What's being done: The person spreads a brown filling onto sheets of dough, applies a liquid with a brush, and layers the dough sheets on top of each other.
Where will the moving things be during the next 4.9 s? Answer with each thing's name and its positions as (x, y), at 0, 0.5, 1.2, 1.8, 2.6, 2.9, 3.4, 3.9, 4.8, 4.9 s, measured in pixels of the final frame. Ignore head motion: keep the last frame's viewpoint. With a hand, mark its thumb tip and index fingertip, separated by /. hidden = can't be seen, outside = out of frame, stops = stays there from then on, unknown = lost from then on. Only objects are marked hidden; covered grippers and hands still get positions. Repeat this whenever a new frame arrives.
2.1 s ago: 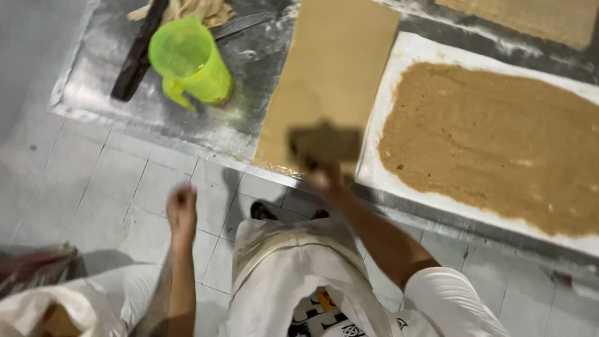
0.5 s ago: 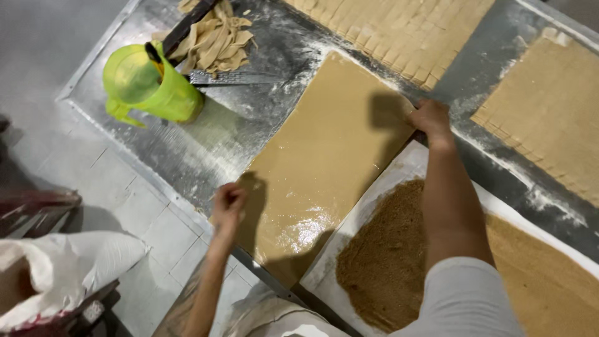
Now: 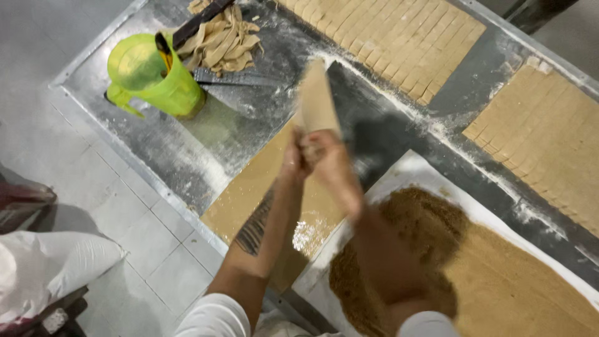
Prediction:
thin rectangular dough sheet: (285, 183) (202, 215) outside outside (438, 277) (438, 277) (438, 277) (438, 277) (429, 262) (431, 264)
left hand: (311, 133)/(313, 137) (168, 232)/(156, 232) outside (429, 323)/(429, 314) (419, 255)/(423, 238) (433, 259)/(438, 227) (414, 228)/(407, 196) (455, 308)/(462, 278) (359, 242)/(352, 228) (362, 243)/(360, 233)
right hand: (311, 144)/(309, 136) (215, 237)/(211, 226) outside/(298, 319) outside (498, 331)/(516, 332) (432, 244)/(450, 228) (447, 267)/(466, 249) (490, 320)/(521, 314) outside/(523, 329) outside/(522, 330)

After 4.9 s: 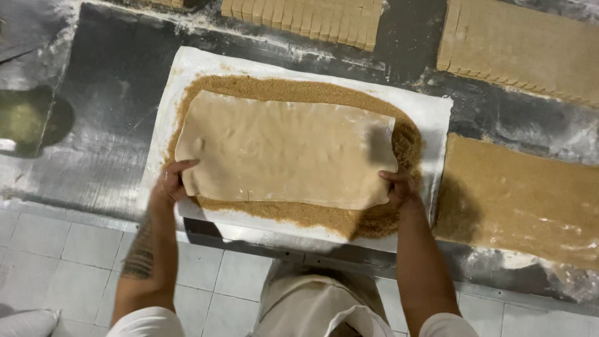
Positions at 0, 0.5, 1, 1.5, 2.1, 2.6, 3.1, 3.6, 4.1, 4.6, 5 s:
thin rectangular dough sheet: (285, 152) (301, 152) (403, 180) (585, 174) (524, 189) (522, 192) (515, 187) (522, 184) (537, 199) (521, 207) (532, 203)
left hand: (195, 164)/(202, 159) (237, 159)/(247, 151) (361, 176)/(372, 156) (541, 170)/(554, 153) (466, 191)/(464, 193) (445, 192)/(444, 192) (431, 206)/(427, 196) (440, 194)/(436, 188) (454, 164)/(442, 165) (445, 195)/(435, 189) (448, 203)/(436, 186)
right hand: (386, 167)/(383, 162) (378, 159)/(372, 149) (482, 186)/(473, 160) outside outside outside outside outside (542, 213)/(560, 188) (471, 179)/(487, 158) (469, 181)/(480, 161)

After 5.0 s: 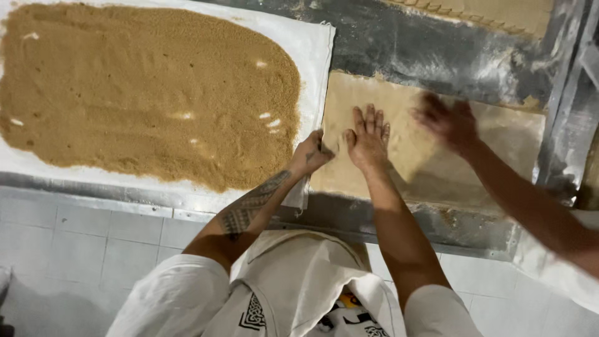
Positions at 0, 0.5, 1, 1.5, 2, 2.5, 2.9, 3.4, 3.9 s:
thin rectangular dough sheet: (426, 145) (143, 89) stops
white cloth with brown filling: (154, 94) (154, 94) (154, 94) (154, 94) (178, 80) (130, 85) (105, 92) (15, 101) (4, 88)
left hand: (332, 153)/(324, 136) (314, 124)/(309, 118) (91, 35)/(87, 43) (78, 104)/(66, 97) (29, 68)/(25, 69) outside outside outside outside
right hand: (349, 127)/(361, 104) (357, 135)/(368, 116) (324, 85)/(340, 96) (293, 165)/(291, 163) (255, 175)/(257, 173) (232, 175)/(232, 172) (213, 173)/(210, 177) (186, 158)/(186, 155) (178, 157)/(177, 160)

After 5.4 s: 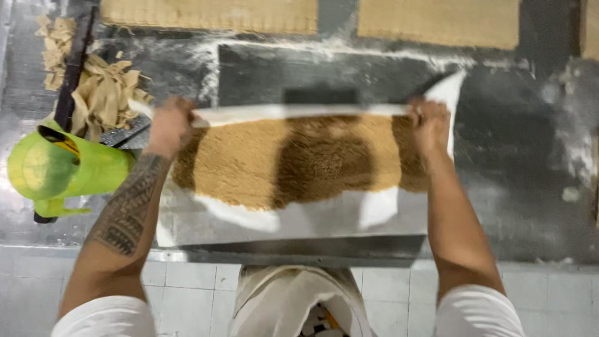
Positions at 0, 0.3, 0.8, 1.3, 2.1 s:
white cloth with brown filling: (304, 167) (317, 150) (317, 151) (311, 172) (306, 153)
left hand: (197, 119)/(190, 109) (190, 165)/(166, 158) (190, 195)/(164, 193) (180, 164)/(158, 164) (215, 162)/(190, 137)
right hand: (419, 113)/(419, 109) (455, 133)/(465, 132) (444, 126)/(457, 119) (447, 230)/(462, 228) (410, 319)/(420, 318)

